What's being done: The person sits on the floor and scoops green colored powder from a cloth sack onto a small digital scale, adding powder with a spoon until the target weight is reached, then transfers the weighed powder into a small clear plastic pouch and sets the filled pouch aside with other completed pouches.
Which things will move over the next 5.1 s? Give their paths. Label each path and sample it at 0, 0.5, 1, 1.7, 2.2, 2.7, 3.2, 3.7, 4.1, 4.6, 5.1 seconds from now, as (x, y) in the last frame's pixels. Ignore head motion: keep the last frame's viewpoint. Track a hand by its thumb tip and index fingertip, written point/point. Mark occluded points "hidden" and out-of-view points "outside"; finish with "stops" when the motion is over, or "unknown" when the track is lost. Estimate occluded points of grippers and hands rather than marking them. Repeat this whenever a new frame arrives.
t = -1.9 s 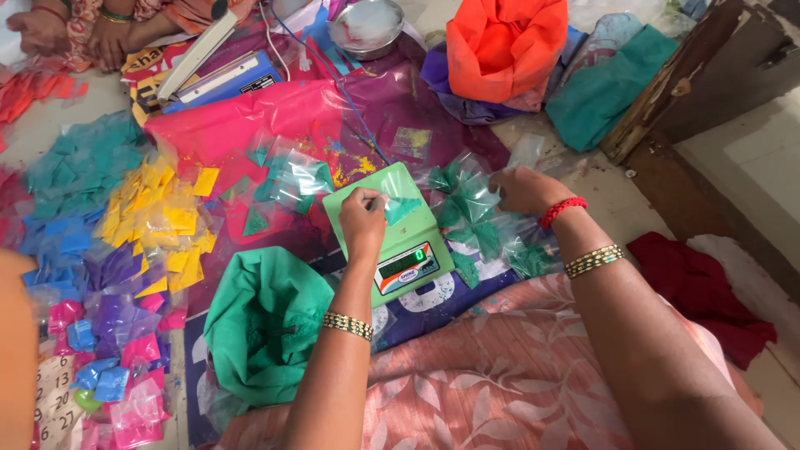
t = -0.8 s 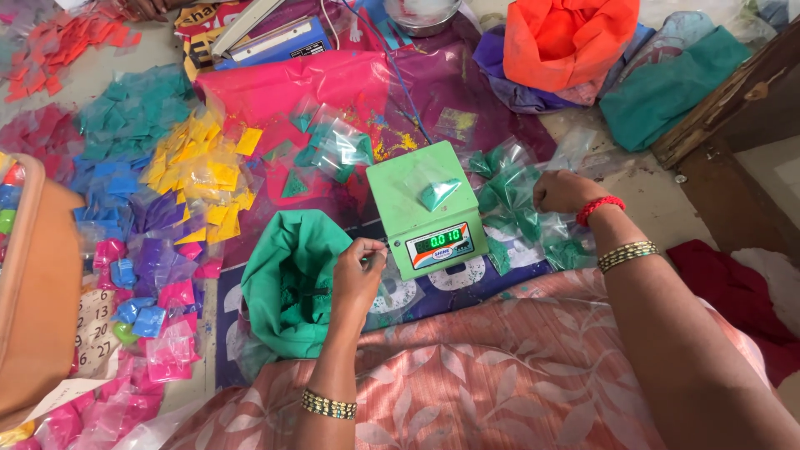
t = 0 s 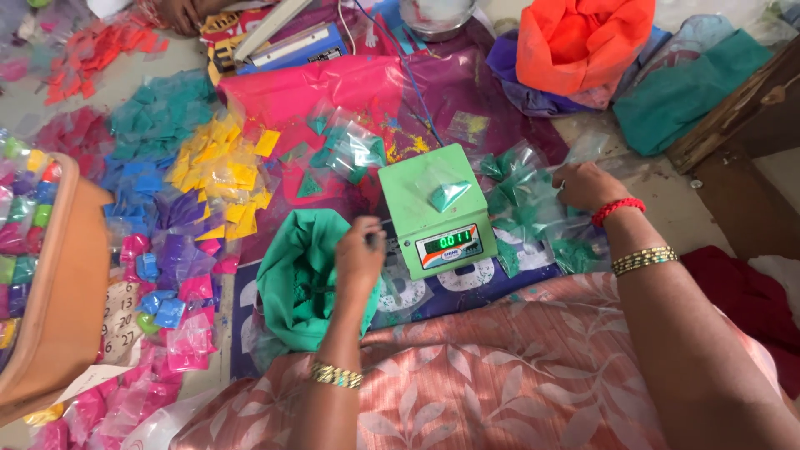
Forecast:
metal spoon: hidden hidden hidden hidden hidden (499, 229) (510, 203) (506, 204) (512, 210) (513, 213) (459, 230)
clear pouch of green powder: (445, 191) (449, 192) (444, 185) (444, 185) (444, 185) (444, 185) (466, 182) (470, 181) (469, 178) (455, 177) (455, 177)
left hand: (380, 233)/(374, 221) (442, 179)/(426, 174) (463, 216)/(453, 206) (259, 258)/(254, 254) (263, 255)/(259, 251) (396, 210)/(394, 201) (456, 185)/(456, 174) (464, 191)/(466, 175) (458, 187)/(456, 171) (418, 243)/(414, 229) (333, 247)/(329, 235)
right hand: (562, 198)/(554, 183) (553, 195)/(549, 178) (544, 206)/(539, 191) (337, 277)/(337, 266) (319, 287)/(312, 280) (537, 240)/(533, 232) (527, 222)/(533, 213) (526, 222)/(527, 211) (539, 221)/(535, 214) (547, 226)/(544, 220) (494, 252)/(490, 242)

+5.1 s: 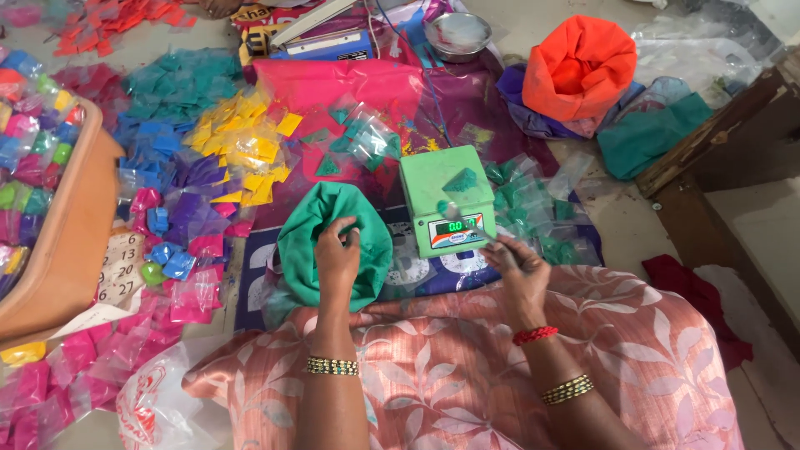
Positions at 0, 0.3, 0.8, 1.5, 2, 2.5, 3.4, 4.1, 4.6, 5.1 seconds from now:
metal spoon: (470, 226) (400, 232) (429, 236) (504, 206) (496, 211) (509, 211) (363, 248) hidden hidden hidden
left hand: (356, 229)/(352, 219) (342, 223)/(339, 213) (309, 231)/(307, 220) (451, 201)/(450, 189) (455, 200)/(454, 188) (446, 204)/(447, 191) (341, 215)/(339, 203) (336, 207)/(336, 198) stops
right hand: (498, 247)/(494, 240) (419, 248)/(418, 237) (462, 255)/(459, 243) (523, 221)/(525, 213) (516, 225)/(514, 217) (539, 226)/(535, 220) (363, 253)/(362, 245) (499, 179)/(510, 169) (492, 184)/(502, 169) (486, 176)/(502, 164)

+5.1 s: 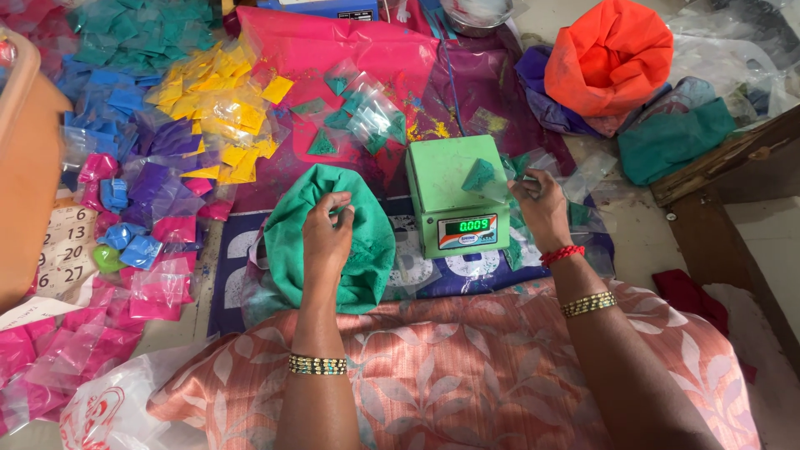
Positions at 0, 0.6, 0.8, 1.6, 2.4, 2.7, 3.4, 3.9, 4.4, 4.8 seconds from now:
clear pouch of green powder: hidden hidden hidden hidden (531, 153) (462, 168) stops
left hand: (349, 207)/(348, 196) (345, 206)/(343, 195) (348, 204)/(345, 196) (348, 210)/(348, 199) (357, 212)/(355, 204) (353, 216)/(351, 208) (304, 192)/(294, 183) (309, 193)/(303, 182) (321, 198)/(316, 188) (383, 201)/(381, 192)
right hand: (510, 182)/(525, 170) (505, 159)/(512, 149) (478, 166)/(490, 147) (492, 151)/(488, 138) (546, 145)/(545, 138) (481, 161)/(481, 157) (347, 241)/(351, 229) (352, 250)/(350, 241) (360, 253)/(348, 242) (571, 227)/(565, 222)

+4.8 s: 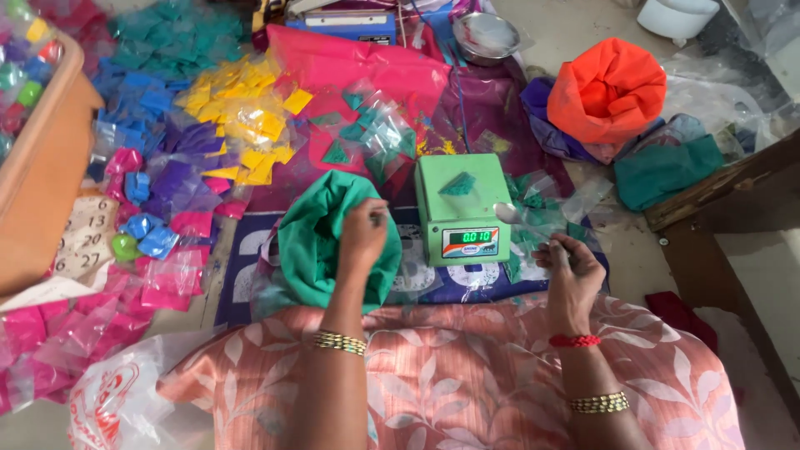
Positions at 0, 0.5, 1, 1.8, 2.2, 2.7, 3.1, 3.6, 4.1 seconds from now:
metal spoon: (528, 229) (510, 213) (499, 206) (514, 218) (517, 225) (378, 237) hidden hidden hidden
clear pouch of green powder: (459, 188) (467, 193) (466, 191) (471, 189) (475, 181) (475, 181) (475, 181) (462, 185) (454, 184)
left hand: (381, 211)/(380, 203) (463, 198)/(459, 186) (459, 200)/(458, 187) (457, 199)/(456, 186) (412, 207)/(408, 192) (365, 210)/(362, 201) (394, 219)/(390, 211) (488, 209)/(480, 187) (487, 208)/(478, 185)
right hand: (554, 242)/(550, 238) (523, 221)/(522, 216) (516, 218)/(513, 211) (532, 229)/(527, 225) (543, 242)/(537, 236) (403, 243)/(397, 238) (425, 269)/(423, 257) (602, 228)/(604, 221) (583, 220)/(595, 212)

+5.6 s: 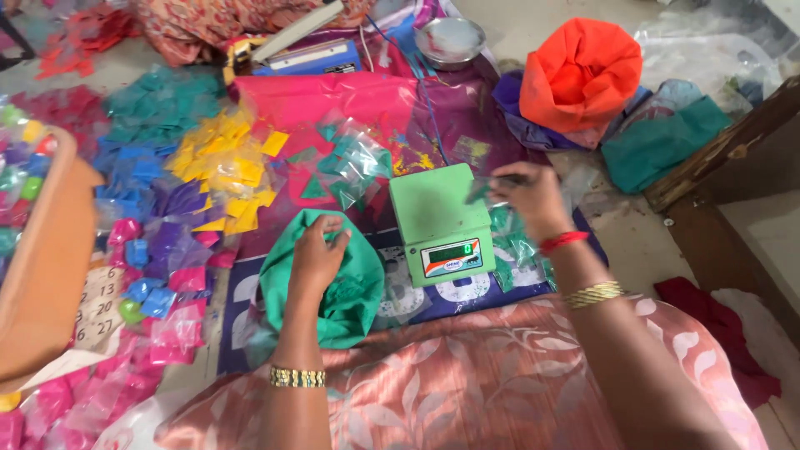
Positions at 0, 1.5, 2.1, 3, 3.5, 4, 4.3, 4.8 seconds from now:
metal spoon: hidden hidden (597, 196) (646, 170) (670, 178) (667, 181) (663, 187) (657, 191)
clear pouch of green powder: (482, 189) (449, 211) (449, 211) (280, 181) hidden hidden hidden hidden
left hand: (347, 232)/(339, 221) (302, 259)/(293, 254) (465, 244)/(444, 227) (316, 170)/(304, 162) (547, 251)/(557, 247) (531, 217)/(530, 214) (476, 195)/(474, 197) (515, 308)/(512, 310)
right hand: (495, 183)/(494, 175) (349, 274)/(341, 264) (634, 218)/(634, 214) (687, 201)/(687, 194) (712, 210)/(711, 202) (710, 212)/(706, 204) (705, 216)/(702, 210) (697, 217)/(694, 212)

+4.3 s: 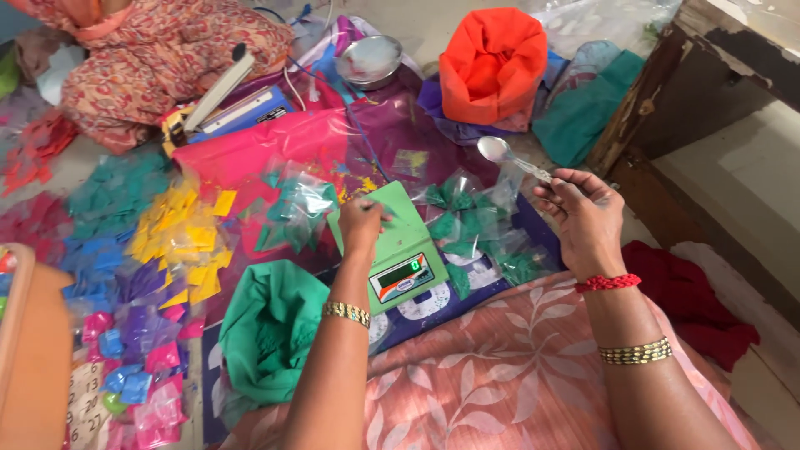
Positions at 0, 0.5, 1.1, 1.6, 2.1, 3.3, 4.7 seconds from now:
metal spoon: (519, 162) (514, 168) (508, 174) (502, 173) (497, 175) (512, 163) (512, 170)
clear pouch of green powder: (381, 217) (368, 228) (368, 228) (368, 228) (368, 225) hidden hidden
left hand: (384, 205)/(384, 206) (431, 302)/(431, 304) (353, 300)/(349, 296) (371, 265)/(358, 234) (369, 242)/(368, 229) (518, 237)/(522, 235) (367, 265)/(367, 256)
right hand: (559, 180)/(557, 176) (552, 183)/(550, 179) (545, 185)/(543, 181) (541, 185)/(539, 181) (538, 186)/(537, 182) (554, 180)/(551, 172) (550, 183)/(550, 179)

